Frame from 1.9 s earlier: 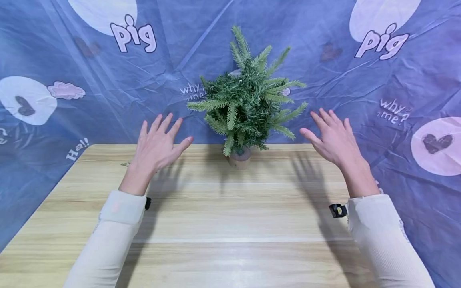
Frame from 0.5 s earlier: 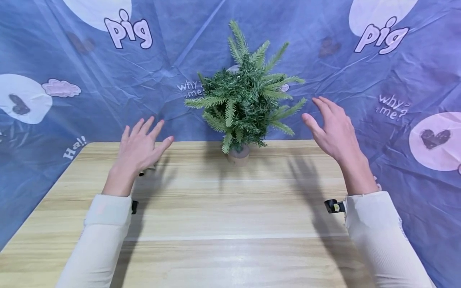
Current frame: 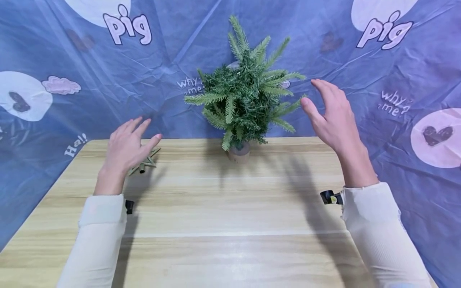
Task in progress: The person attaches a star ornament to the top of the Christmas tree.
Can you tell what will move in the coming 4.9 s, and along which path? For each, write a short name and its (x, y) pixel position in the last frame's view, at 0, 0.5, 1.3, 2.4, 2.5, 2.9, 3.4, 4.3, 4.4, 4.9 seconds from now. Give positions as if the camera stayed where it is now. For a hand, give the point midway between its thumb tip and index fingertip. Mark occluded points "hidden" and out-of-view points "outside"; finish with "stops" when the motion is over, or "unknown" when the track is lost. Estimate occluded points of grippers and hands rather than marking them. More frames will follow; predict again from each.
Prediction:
gold star tree topper: (143, 158) (143, 158) (143, 158) (143, 158) (143, 158) (143, 156) (143, 156) (143, 143) (144, 141) (147, 133)
left hand: (156, 126) (148, 131) (141, 142) (134, 155) (135, 156) (138, 158) (139, 160) (137, 147) (138, 146) (142, 139)
right hand: (313, 88) (300, 79) (274, 79) (269, 82) (269, 82) (269, 84) (269, 82) (270, 84) stops

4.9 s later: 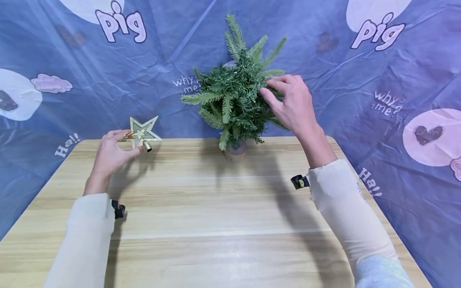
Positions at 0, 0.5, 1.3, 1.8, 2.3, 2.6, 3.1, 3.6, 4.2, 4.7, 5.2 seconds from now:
gold star tree topper: (142, 133) (141, 124) (149, 113) (153, 102) (159, 89) (163, 83) (173, 70) (179, 62) (198, 49) (207, 42) (210, 32)
left hand: (137, 140) (137, 131) (145, 121) (151, 111) (157, 98) (161, 90) (170, 78) (178, 70) (195, 55) (205, 51) (209, 43)

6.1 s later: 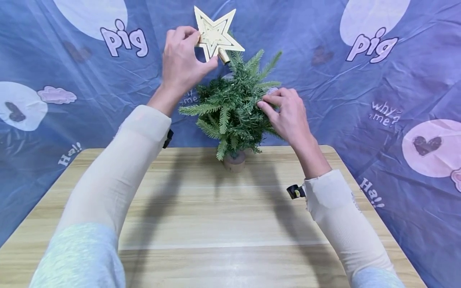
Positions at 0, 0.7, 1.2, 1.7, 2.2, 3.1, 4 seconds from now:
gold star tree topper: (214, 36) (223, 33) (229, 36) (231, 37) (231, 38) (234, 41) (237, 44)
left hand: (213, 45) (220, 46) (225, 45) (227, 46) (226, 50) stops

